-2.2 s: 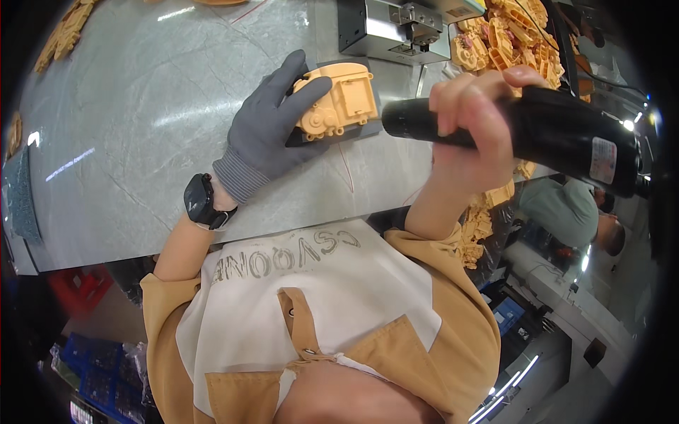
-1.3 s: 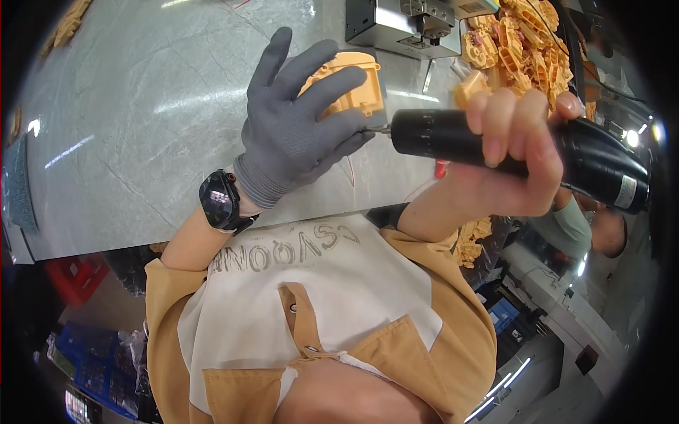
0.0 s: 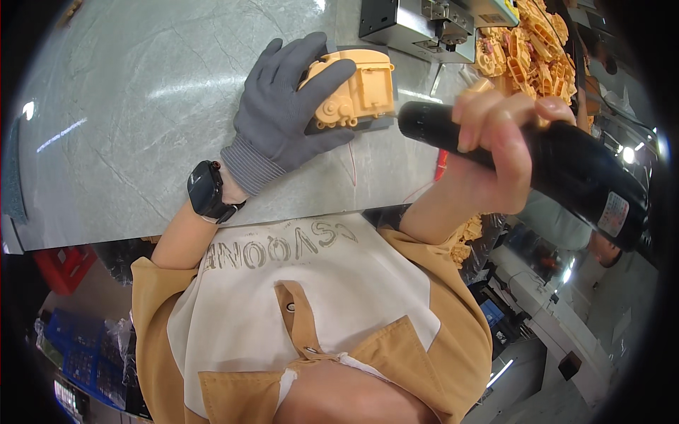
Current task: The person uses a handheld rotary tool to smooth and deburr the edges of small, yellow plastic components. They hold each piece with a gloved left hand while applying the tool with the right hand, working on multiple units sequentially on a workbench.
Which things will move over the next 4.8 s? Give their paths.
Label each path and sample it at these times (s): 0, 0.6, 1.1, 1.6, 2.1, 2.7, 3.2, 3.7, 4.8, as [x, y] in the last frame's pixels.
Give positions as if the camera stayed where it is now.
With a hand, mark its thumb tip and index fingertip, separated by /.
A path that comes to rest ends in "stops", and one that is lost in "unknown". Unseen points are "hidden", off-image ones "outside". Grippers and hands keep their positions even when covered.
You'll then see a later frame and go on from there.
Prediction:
black electric rotary tool: [527, 157] [519, 144] [495, 128] [556, 57] [480, 168] [447, 142] [576, 121] [547, 147] [450, 7]
left hand: [336, 131]/[351, 64] [336, 127]/[350, 66] [328, 127]/[351, 66] [321, 128]/[347, 68] [321, 123]/[350, 62] [328, 126]/[351, 64] [327, 127]/[351, 65] [344, 134]/[351, 61] [342, 127]/[321, 38]
right hand: [509, 124]/[552, 96] [487, 112]/[547, 85] [478, 124]/[520, 95] [545, 26]/[566, 23] [469, 181]/[532, 119] [399, 144]/[465, 92] [579, 92]/[603, 79] [549, 138]/[608, 104] outside

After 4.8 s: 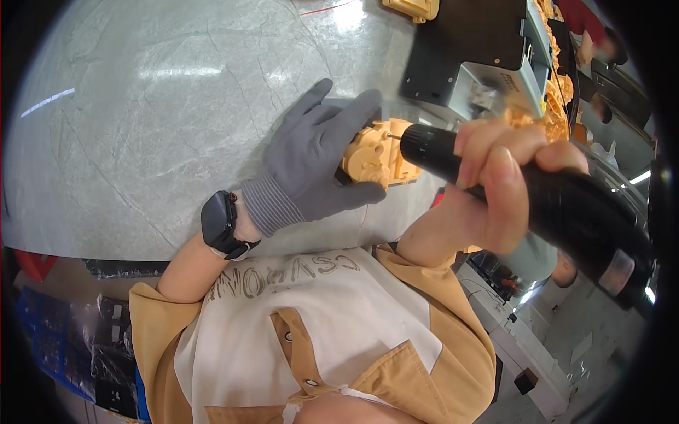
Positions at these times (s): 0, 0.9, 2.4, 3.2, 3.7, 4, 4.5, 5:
black electric rotary tool: [530, 191] [551, 257] [519, 214] [527, 206] [524, 213] [515, 220] [511, 225] [508, 239]
left hand: [372, 185]/[377, 98] [352, 155]/[348, 98] unknown
right hand: [513, 167]/[554, 144] [554, 253]/[567, 229] [528, 208]/[539, 182] [537, 207]/[549, 187] [532, 205]/[542, 182] [521, 214]/[533, 194] [520, 222]/[531, 200] [518, 238]/[532, 217]

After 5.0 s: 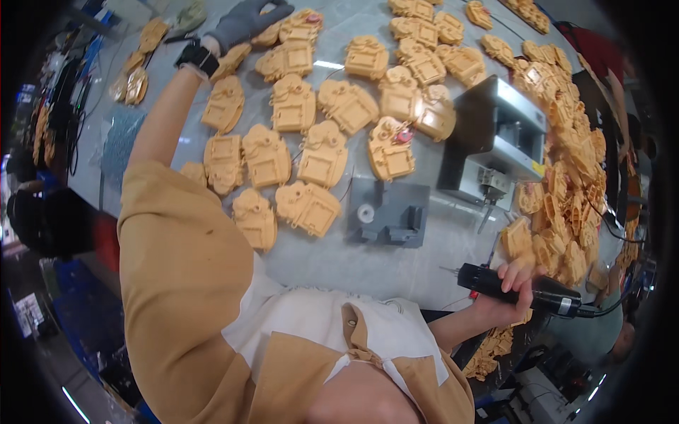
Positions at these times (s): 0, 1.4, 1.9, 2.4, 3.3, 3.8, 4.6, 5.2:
black electric rotary tool: [520, 289] [508, 303] [504, 298] [506, 297] [542, 300] [560, 207] [497, 274] [562, 247]
yellow plastic housing: [265, 32] [402, 210] [409, 221] [414, 235] [422, 228] [415, 225] stops
left hand: [284, 12]/[277, 1] [387, 231]/[422, 200] [406, 244]/[419, 193] [408, 252]/[420, 209] [413, 250]/[439, 209] [405, 245]/[416, 204] [401, 244]/[414, 206] [397, 246]/[412, 204]
right hand: [528, 287]/[541, 267] [509, 298]/[526, 275] [506, 291]/[520, 271] [502, 290]/[517, 272] [543, 285]/[566, 271] [547, 178]/[564, 177] [471, 251]/[508, 244] [555, 219]/[573, 208]

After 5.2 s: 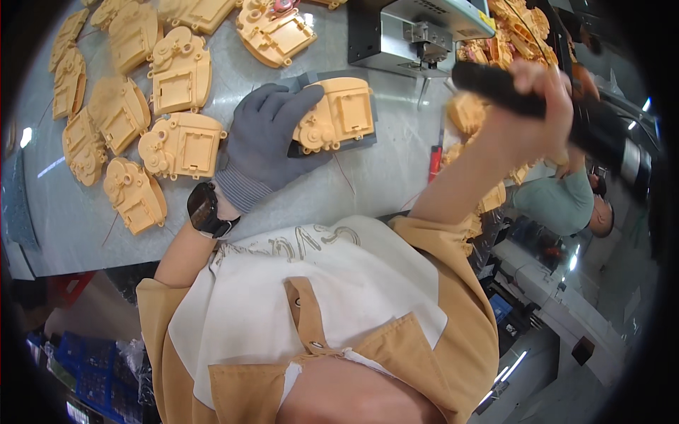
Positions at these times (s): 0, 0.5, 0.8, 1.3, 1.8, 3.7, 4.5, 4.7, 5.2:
black electric rotary tool: [557, 114] [483, 194] [467, 172] [469, 170] [477, 177] [539, 66] [514, 127] [493, 115] [474, 105]
left hand: [317, 150]/[319, 88] [322, 153]/[326, 89] [324, 158]/[325, 91] [324, 160]/[316, 142] [323, 163]/[314, 152] [332, 146]/[328, 92] [329, 148]/[321, 84] [326, 149]/[313, 77] [328, 153]/[313, 80]
right hand: [543, 75]/[560, 65] [467, 187]/[534, 136] [433, 145]/[498, 102] [477, 161]/[520, 94] [492, 174]/[540, 111] [517, 32]/[545, 30] [513, 104]/[546, 70] [452, 79]/[493, 45] [426, 67]/[486, 33]

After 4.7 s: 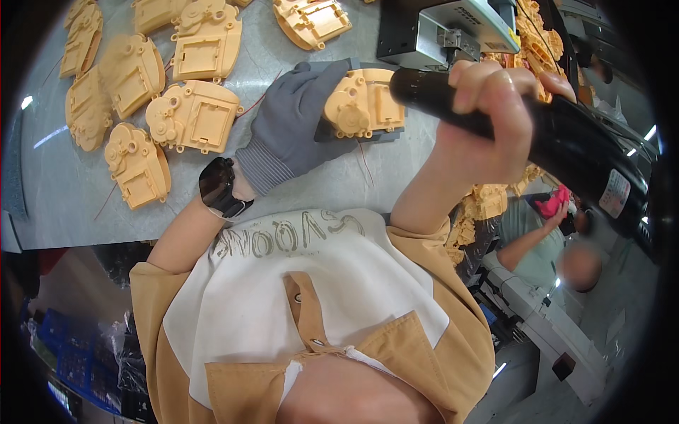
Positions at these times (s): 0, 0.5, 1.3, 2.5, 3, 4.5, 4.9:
black electric rotary tool: [527, 125] [514, 114] [487, 68] [556, 120] [562, 119] [523, 205] [527, 213]
yellow plastic housing: [364, 103] [365, 104] [363, 105] [142, 264] hidden hidden hidden
yellow plastic housing: [137, 164] [137, 164] [137, 164] [137, 164] [137, 164] [408, 148] [423, 111]
left hand: [347, 138]/[349, 64] [349, 142]/[347, 67] [343, 140]/[352, 70] [139, 274]/[131, 273] [112, 170]/[75, 158] [365, 157]/[422, 115] [383, 138]/[420, 87]
right hand: [497, 88]/[534, 65] [479, 73]/[529, 54] [448, 38]/[488, 10] [542, 79]/[566, 84] [550, 80]/[570, 91] [541, 212]/[561, 198] [548, 222]/[563, 210]

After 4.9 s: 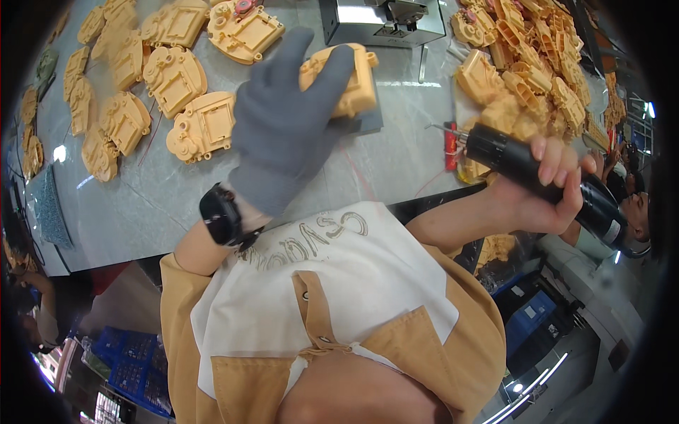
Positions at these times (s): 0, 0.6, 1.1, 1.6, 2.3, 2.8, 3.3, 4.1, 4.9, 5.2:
black electric rotary tool: [546, 178] [536, 164] [485, 150] [480, 144] [479, 133] [455, 107] [447, 94] [442, 82] [444, 110] [565, 57]
yellow plastic housing: [337, 82] [331, 93] [329, 90] [330, 88] [330, 89] [331, 90] [330, 91] hidden [333, 91] [326, 90]
left hand: [343, 124]/[348, 57] [348, 128]/[358, 63] [355, 129]/[341, 59] [360, 120]/[344, 56] [357, 120]/[347, 60] [353, 121]/[345, 58] [346, 121]/[340, 59] unknown
right hand: [576, 187]/[594, 165] [573, 167]/[601, 141] [491, 147]/[552, 104] [479, 141]/[542, 98] [474, 128]/[529, 78] [440, 102]/[469, 46] [442, 94]/[453, 20] [430, 79]/outside [391, 100]/[446, 49] [548, 29]/[574, 10]

